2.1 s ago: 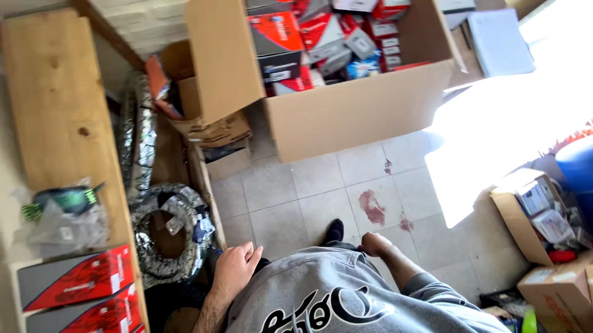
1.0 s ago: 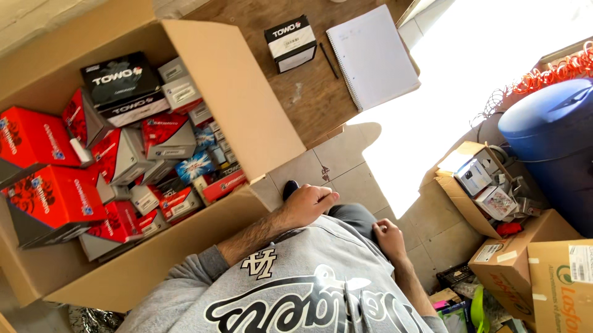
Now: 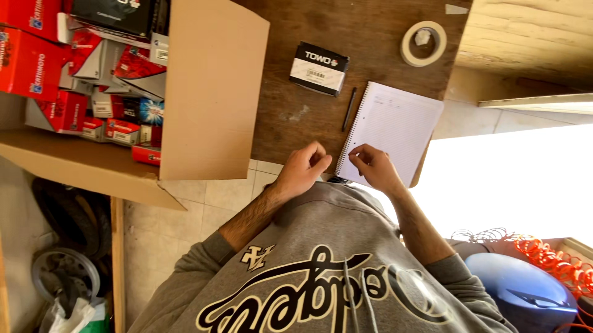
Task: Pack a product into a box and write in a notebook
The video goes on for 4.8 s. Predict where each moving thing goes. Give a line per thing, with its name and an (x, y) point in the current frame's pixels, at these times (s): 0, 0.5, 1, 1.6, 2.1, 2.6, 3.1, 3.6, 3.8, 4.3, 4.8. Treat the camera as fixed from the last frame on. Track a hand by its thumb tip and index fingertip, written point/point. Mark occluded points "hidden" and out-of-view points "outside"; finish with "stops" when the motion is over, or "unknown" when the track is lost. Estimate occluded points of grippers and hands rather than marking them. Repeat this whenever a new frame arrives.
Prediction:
small black and white TOWO box: (319, 68) (323, 71) (340, 101) (387, 153) (386, 156) (383, 153) (382, 150) (382, 152) (381, 151) (381, 151) (387, 149)
left hand: (330, 159)/(323, 161) (308, 78)/(296, 64) (319, 110)/(312, 91) (368, 161)/(360, 150) (375, 148)/(369, 134) (376, 167)/(365, 147) (358, 151)/(369, 117) (359, 143)/(374, 130) (364, 136)/(378, 116) (375, 129)/(374, 127) (370, 151)/(378, 140)
right hand: (352, 160)/(350, 156) (322, 100)/(345, 72) (352, 134)/(365, 109) (408, 175)/(415, 156) (399, 167)/(410, 146) (382, 177)/(404, 157) (381, 167)/(405, 130) (404, 159)/(412, 144) (403, 153)/(405, 134) (402, 136)/(400, 135) (391, 155)/(392, 143)

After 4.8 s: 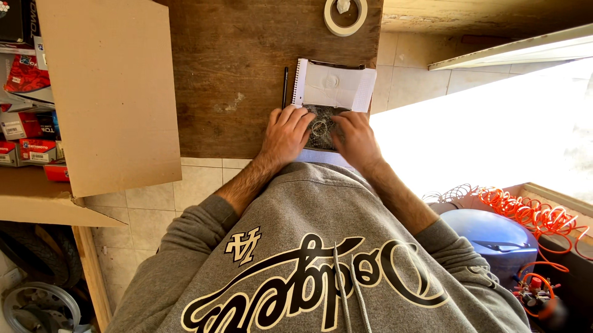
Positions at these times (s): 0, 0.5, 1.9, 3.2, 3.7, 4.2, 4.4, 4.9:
small black and white TOWO box: (326, 124) (324, 121) (332, 96) (325, 108) (313, 109) stops
metal carburetor with black hose: (322, 129) (316, 128) (310, 132) (296, 135) (296, 131) (301, 135) (298, 134) (307, 132)
clear bubble wrap bag: (322, 129) (316, 127) (317, 133) (321, 144) (317, 137) (314, 139) (313, 136) (317, 132)
left hand: (309, 128)/(314, 115) (308, 152)/(308, 99) (307, 132)/(296, 109) (286, 134)/(287, 124) (286, 130)/(284, 118) (282, 122)/(275, 115) (274, 116)/(271, 105) (296, 123)/(279, 96)
right hand: (332, 129)/(331, 117) (314, 141)/(321, 120) (342, 143)/(351, 136) (354, 130)/(352, 125) (368, 138)/(369, 138) (333, 159)/(327, 142) (334, 153)/(334, 145) (313, 155)/(317, 129)

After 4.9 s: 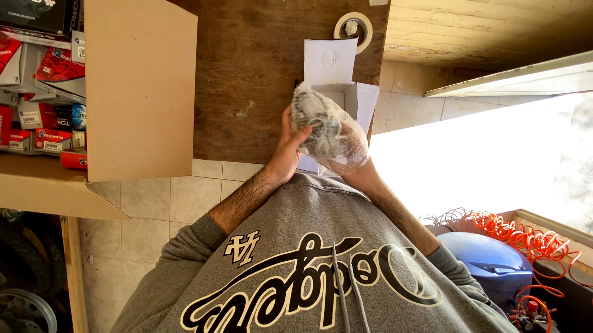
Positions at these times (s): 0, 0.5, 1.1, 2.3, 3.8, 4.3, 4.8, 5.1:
metal carburetor with black hose: (320, 130) (336, 120) (336, 130) (350, 156) (347, 152) (345, 154) (341, 159) (341, 159)
clear bubble wrap bag: (329, 130) (335, 122) (335, 128) (318, 114) (305, 79) stops
left hand: (310, 121)/(292, 100) (317, 140)/(303, 119) (299, 128)/(310, 119) (297, 105)/(294, 106) (329, 168)/(342, 109) (318, 162)/(343, 117) (314, 159)/(338, 124) (319, 174)/(339, 124)
right hand: (320, 157)/(325, 133) (347, 142)/(330, 124) (331, 169)/(331, 136) (349, 180)/(344, 151) (344, 176)/(355, 129) (343, 180)/(349, 133) (335, 186)/(343, 139) (338, 183)/(345, 140)

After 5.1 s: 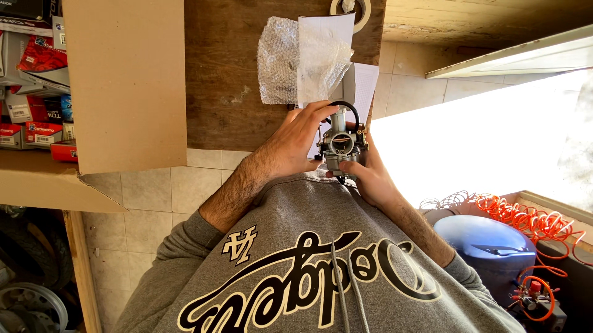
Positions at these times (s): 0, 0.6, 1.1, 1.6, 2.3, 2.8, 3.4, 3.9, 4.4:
metal carburetor with black hose: (341, 144) (337, 147) (340, 143) (341, 143) (330, 139) (310, 140) (310, 138) (333, 122) (325, 131)
left hand: (318, 161)/(338, 107) (310, 151)/(332, 112) (314, 159)/(337, 106) (314, 155)/(338, 106) (303, 118)/(329, 105) (268, 100)/(327, 107) (265, 96)/(321, 101) (315, 116)/(321, 108) (304, 121)/(317, 109)
right hand: (338, 170)/(344, 125) (336, 172)/(338, 131) (337, 167)/(341, 127) (338, 170)/(340, 130) (325, 168)/(353, 112) (334, 155)/(338, 144) (350, 148)/(347, 138) (327, 153)/(357, 105) (336, 148)/(345, 126)

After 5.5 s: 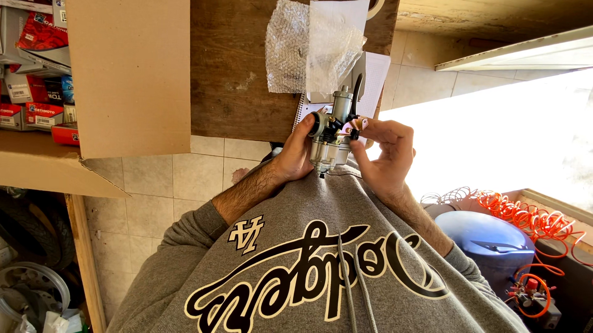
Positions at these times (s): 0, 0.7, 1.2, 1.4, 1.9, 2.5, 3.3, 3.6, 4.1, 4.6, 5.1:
metal carburetor with black hose: (334, 132) (334, 132) (360, 135) (374, 141) (374, 140) (377, 133) (375, 101) (372, 91) (376, 97) (378, 90) (385, 86)
clear bubble wrap bag: (310, 48) (310, 48) (310, 48) (310, 48) (317, 54) (353, 71) (357, 62) (360, 58) (381, 50) (382, 45) (391, 68)
left hand: (315, 118)/(335, 109) (315, 113)/(338, 110) (355, 145)/(347, 103) (352, 120)/(352, 99) (336, 79)/(335, 72) (358, 145)/(358, 140) (374, 131)/(365, 130) (374, 120)/(369, 121) (352, 105)/(359, 99) (378, 101)/(359, 106) (341, 101)/(338, 94)
right hand: (350, 142)/(375, 125) (356, 137)/(378, 126) (364, 160)/(357, 115) (379, 157)/(372, 121) (391, 148)/(374, 114) (395, 124)/(367, 121) (367, 105)/(375, 95) (358, 103)/(374, 89) (357, 106)/(390, 77) (357, 110)/(382, 86) (397, 84)/(383, 80)

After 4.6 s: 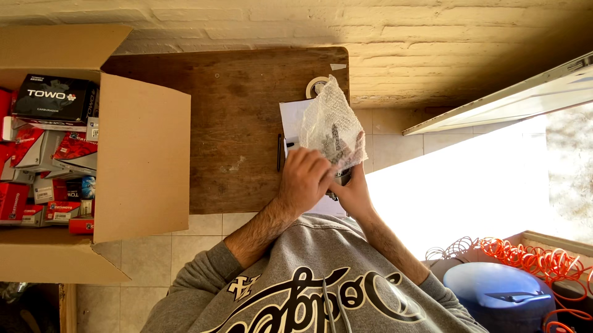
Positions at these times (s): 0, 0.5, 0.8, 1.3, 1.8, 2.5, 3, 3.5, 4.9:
metal carburetor with black hose: (337, 159) (346, 155) (354, 143) (335, 166) (317, 173) (311, 171) (336, 168) (303, 147) (302, 158)
clear bubble wrap bag: (332, 128) (348, 141) (352, 155) (339, 172) (332, 178) (311, 168) (335, 167) (302, 146) (301, 157)
left hand: (337, 167)/(324, 172) (315, 171)/(311, 165) (336, 201)/(329, 200) (312, 152)/(306, 144) (314, 170)/(315, 161) (313, 172)/(310, 159) (297, 156)/(289, 143) (280, 165)/(278, 156) (284, 165)/(280, 144)
right hand: (323, 175)/(340, 155) (354, 153)/(344, 151) (342, 158)/(348, 148) (338, 171)/(329, 169) (322, 180)/(326, 162) (304, 190)/(329, 140) (326, 172)/(333, 160) (294, 162)/(307, 139) (300, 172)/(294, 150)

